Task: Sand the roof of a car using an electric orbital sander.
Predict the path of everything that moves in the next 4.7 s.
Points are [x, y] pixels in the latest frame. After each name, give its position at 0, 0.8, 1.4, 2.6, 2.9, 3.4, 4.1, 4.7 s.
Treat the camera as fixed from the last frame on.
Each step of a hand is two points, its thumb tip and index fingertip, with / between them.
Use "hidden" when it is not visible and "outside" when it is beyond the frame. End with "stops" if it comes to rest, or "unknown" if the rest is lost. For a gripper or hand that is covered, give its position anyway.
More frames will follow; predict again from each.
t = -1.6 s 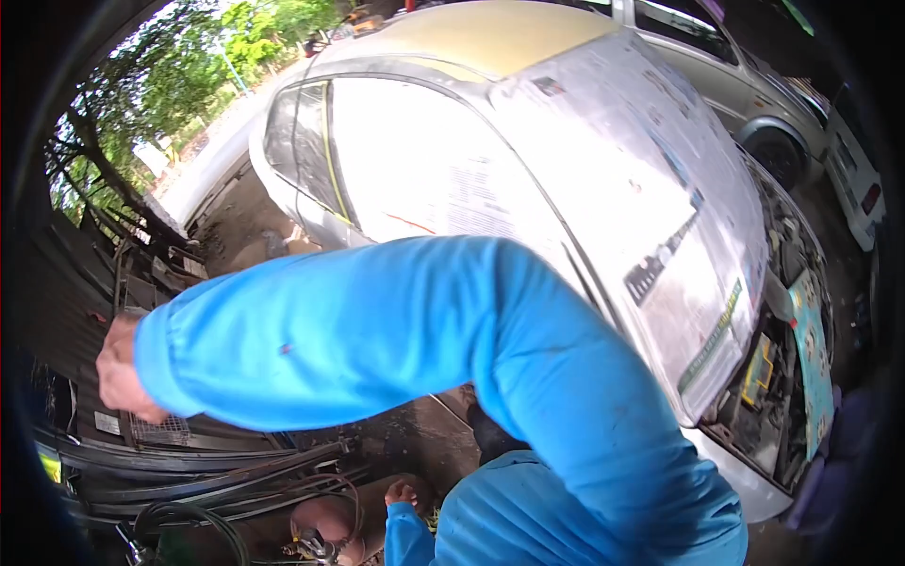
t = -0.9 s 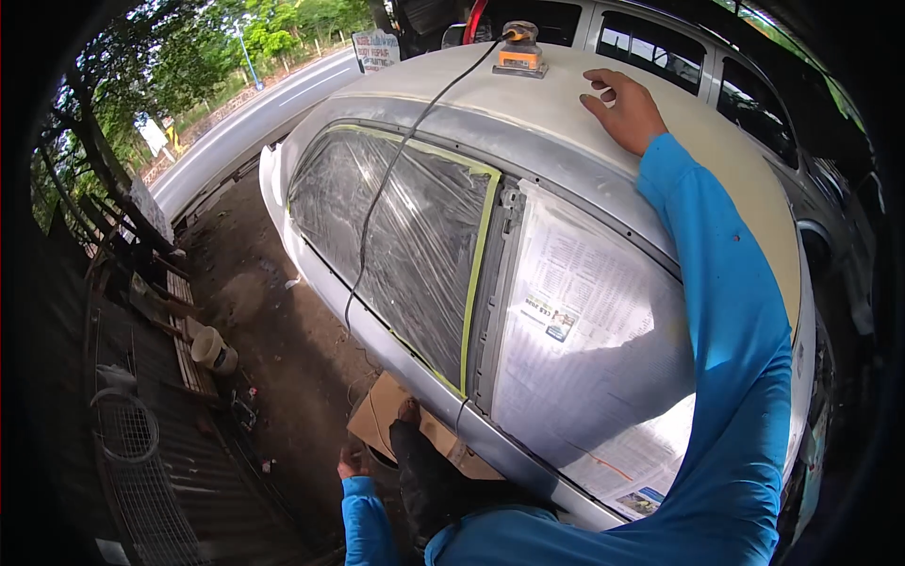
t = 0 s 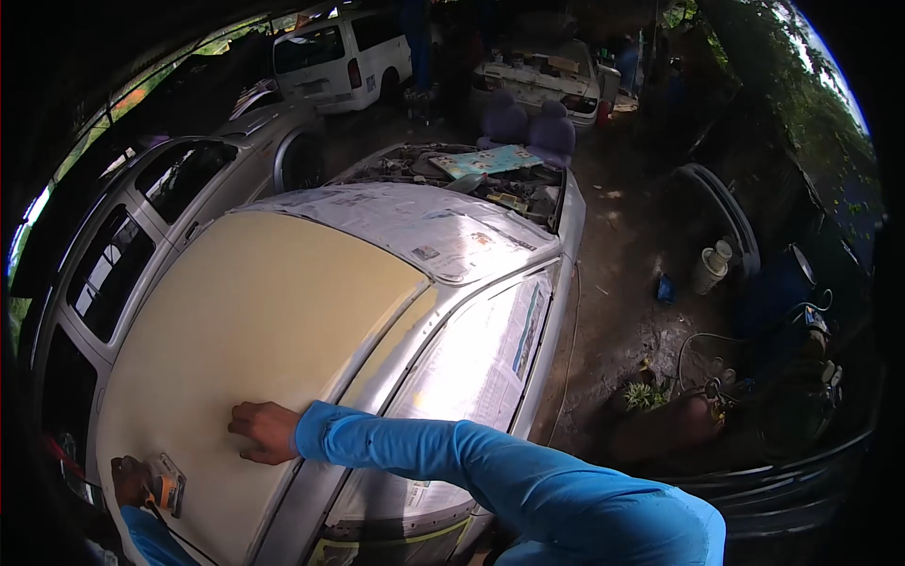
orange and grey corded orbital sander: [158, 484] [167, 480] [171, 542] [217, 497] [204, 552] outside [199, 457] [186, 496]
left hand: [141, 472]/[130, 460] [154, 464]/[137, 454] [150, 523]/[135, 524] [169, 471]/[172, 476] [154, 529]/[160, 529] [154, 551]/[147, 546] unknown
right hand: [250, 456]/[234, 430] [262, 444]/[247, 429] [267, 413]/[257, 405] [201, 529]/[145, 473] outside/[144, 522] outside/[156, 545] [193, 479]/[169, 458] [184, 510]/[155, 487]

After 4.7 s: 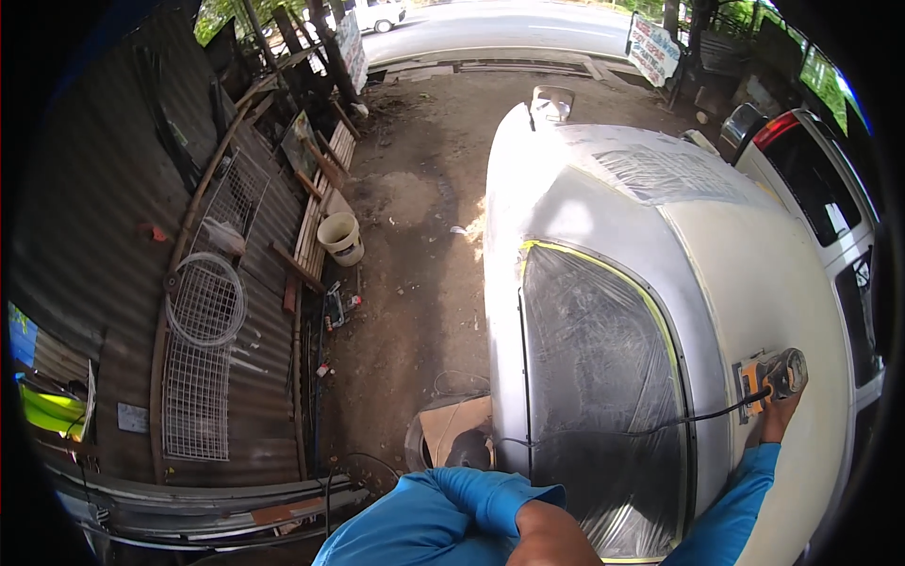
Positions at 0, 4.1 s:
orange and grey corded orbital sander: [768, 379] [762, 470]
right hand: [769, 377]/[795, 361] [749, 467]/[790, 462]

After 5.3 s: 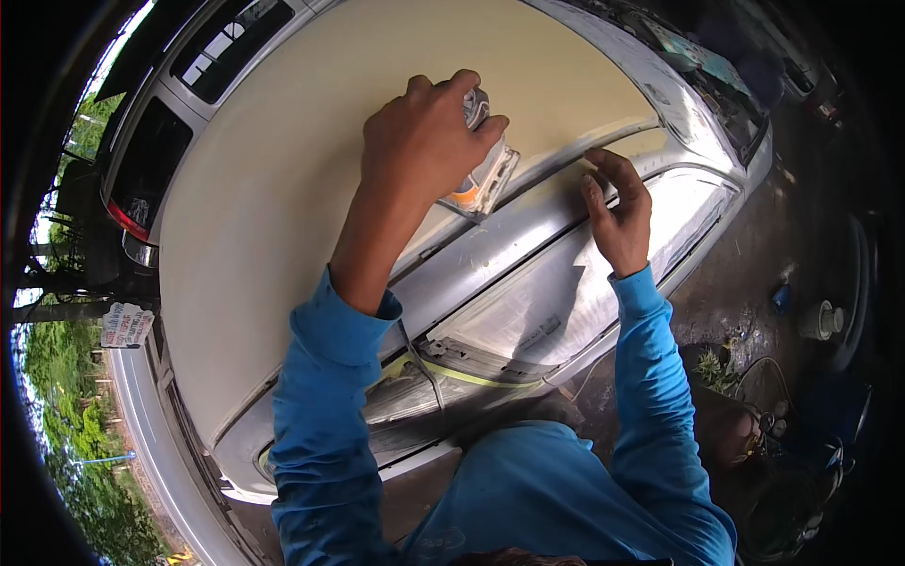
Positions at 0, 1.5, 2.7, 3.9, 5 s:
orange and grey corded orbital sander: [475, 158] [503, 136] [443, 165] [221, 378] [228, 321]
left hand: [493, 123]/[462, 85] [521, 111]/[510, 67] [454, 139]/[438, 94] [205, 362]/[187, 357] [198, 304]/[188, 294]
right hand: [582, 180]/[588, 152] [464, 147]/[534, 66] [411, 185]/[440, 116] [221, 398]/[202, 368] [230, 329]/[219, 315]

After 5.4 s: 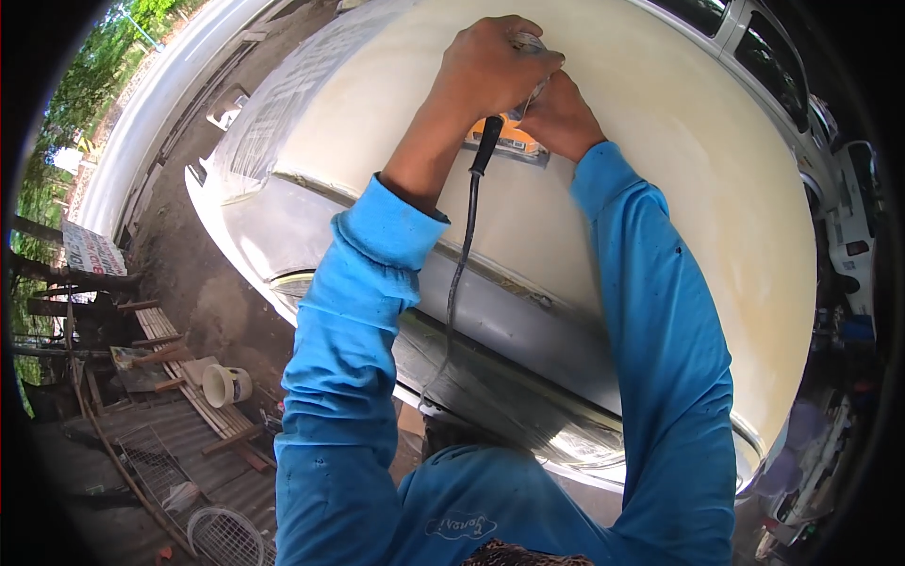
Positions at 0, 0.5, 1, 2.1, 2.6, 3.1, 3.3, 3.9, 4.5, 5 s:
orange and grey corded orbital sander: [515, 108] [538, 203] [591, 100] [542, 208] [558, 83] [578, 54] [591, 64] [504, 193] [548, 70] [545, 32]
left hand: [557, 63]/[533, 39] [578, 185]/[579, 141] [623, 71]/[619, 54] [537, 165]/[552, 129] [586, 46]/[575, 31] [611, 30]/[599, 16] [620, 39]/[607, 24] [498, 153]/[505, 115] [573, 33]/[562, 18] [576, 2]/outside
right hand: [498, 109]/[506, 79] [509, 232]/[545, 153] [728, 278]/[748, 255] [698, 283]/[715, 260] [690, 288]/[707, 262] [684, 290]/[703, 263] [702, 283]/[720, 256] [706, 277]/[722, 254] [704, 285]/[721, 258] [697, 292]/[715, 263]

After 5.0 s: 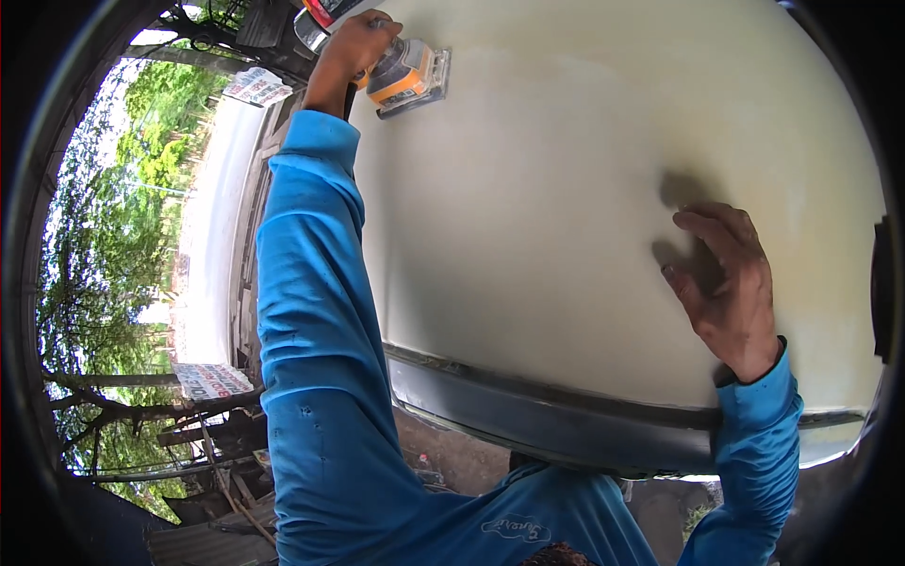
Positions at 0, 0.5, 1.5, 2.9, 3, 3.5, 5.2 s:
orange and grey corded orbital sander: [404, 71] [388, 106] [395, 226] [495, 78] [455, 87] [390, 121] [573, 94]
left hand: [396, 27]/[389, 20] [377, 62]/[370, 54] [367, 192]/[359, 163] [492, 26]/[477, 11] [456, 41]/[443, 25] [381, 82]/[370, 73] [594, 39]/[570, 16]
right hand: [683, 271]/[688, 222] [687, 261]/[692, 215] [684, 253]/[687, 210] [473, 555]/[461, 545] [458, 560]/[447, 556] outside unknown

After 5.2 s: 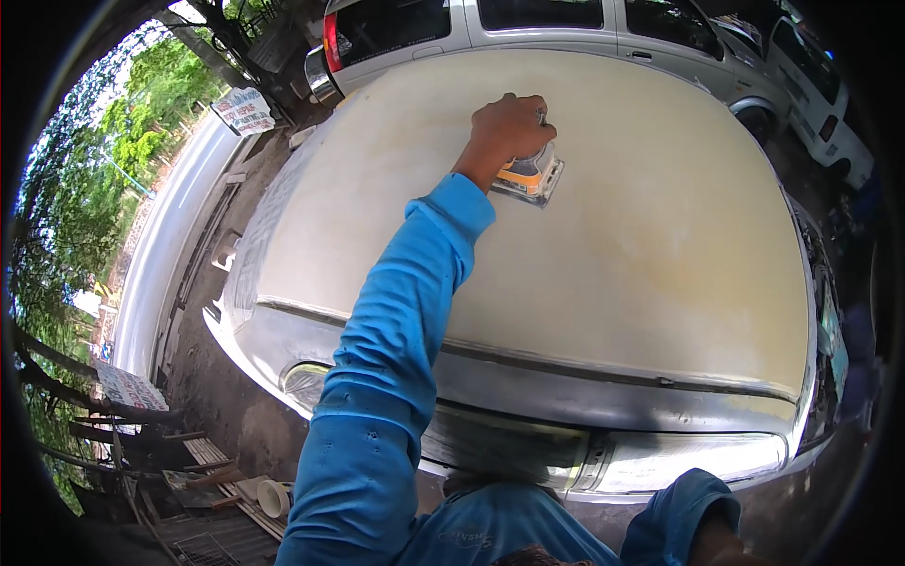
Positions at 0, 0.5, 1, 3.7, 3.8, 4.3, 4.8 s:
orange and grey corded orbital sander: [527, 166] [514, 164] [504, 162] [469, 209] [483, 212] [479, 221] [509, 221]
left hand: [549, 130]/[538, 113] [533, 131]/[522, 113] [523, 126]/[513, 109] [486, 175]/[476, 153] [496, 176]/[489, 154] [493, 184]/[484, 162] [529, 183]/[515, 161]

